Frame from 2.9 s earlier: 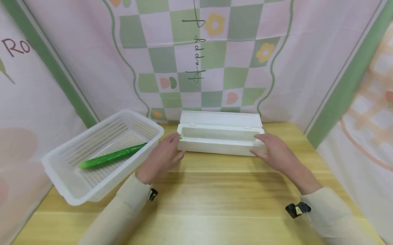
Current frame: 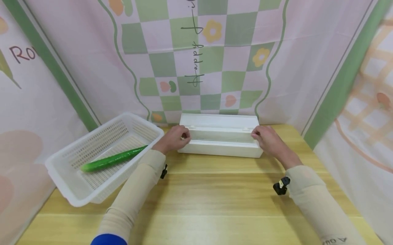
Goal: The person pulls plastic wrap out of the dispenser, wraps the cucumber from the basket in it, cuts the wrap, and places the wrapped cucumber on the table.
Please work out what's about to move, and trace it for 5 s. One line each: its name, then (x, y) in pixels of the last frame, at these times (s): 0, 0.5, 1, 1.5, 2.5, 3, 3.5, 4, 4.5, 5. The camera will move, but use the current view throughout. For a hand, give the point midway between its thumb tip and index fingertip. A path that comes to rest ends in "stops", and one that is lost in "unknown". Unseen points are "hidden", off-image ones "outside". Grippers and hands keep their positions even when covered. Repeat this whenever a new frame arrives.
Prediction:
clear plastic wrap sheet: (220, 138) (220, 136) (221, 133) (221, 132) (222, 130) (222, 128) (223, 126) (224, 123) (224, 121) (225, 119)
left hand: (197, 140) (196, 135) (197, 132) (197, 129) (196, 125) (195, 122) (195, 118) (195, 111) (195, 104) (193, 99)
right hand: (261, 136) (261, 135) (262, 132) (264, 129) (268, 124) (271, 121) (274, 117) (278, 110) (283, 102) (289, 95)

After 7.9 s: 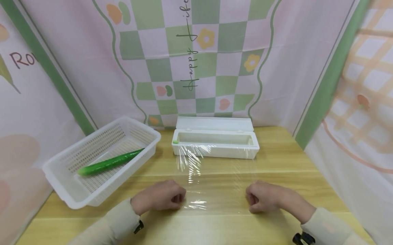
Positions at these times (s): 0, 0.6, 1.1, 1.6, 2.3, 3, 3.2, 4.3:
left hand: (189, 205) (184, 206) (180, 188) (170, 164) (135, 148) (117, 159) (114, 162) (114, 168)
right hand: (261, 209) (267, 213) (267, 184) (271, 157) (266, 147) (264, 148) stops

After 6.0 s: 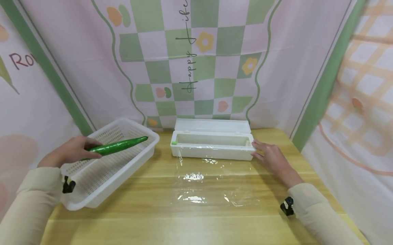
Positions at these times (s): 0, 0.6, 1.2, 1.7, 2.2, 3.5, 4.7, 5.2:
green cucumber: (111, 148) (125, 144) (148, 146) (170, 151) (188, 158) (216, 179) (220, 185) (220, 185)
left hand: (112, 152) (126, 148) (148, 150) (167, 155) (185, 160) (213, 181) (217, 186) (217, 186)

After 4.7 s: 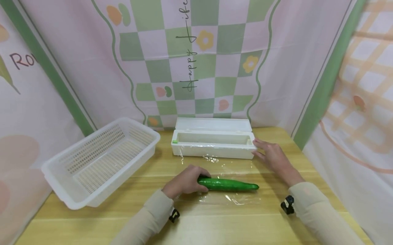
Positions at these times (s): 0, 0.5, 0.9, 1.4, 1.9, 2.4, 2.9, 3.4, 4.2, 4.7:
left hand: (218, 185) (218, 185) (216, 185) (216, 186) (212, 184) (194, 177) (185, 187) (188, 200) (189, 202) (189, 196)
right hand: (261, 147) (261, 147) (261, 147) (261, 147) (262, 148) (265, 153) (264, 171) (264, 198) (259, 203) (259, 197)

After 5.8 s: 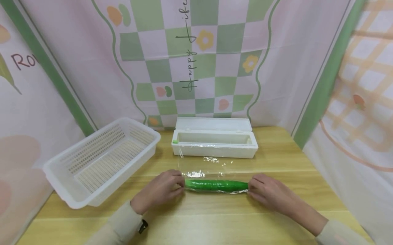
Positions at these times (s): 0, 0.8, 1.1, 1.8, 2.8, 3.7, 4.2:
green cucumber: (219, 185) (219, 179) (218, 178) (218, 175) (220, 175) (220, 176) (220, 179)
left hand: (192, 190) (192, 181) (191, 175) (194, 161) (211, 173) (209, 176) (209, 177)
right hand: (256, 191) (252, 179) (250, 176) (250, 170) (252, 170) (243, 178) (244, 180)

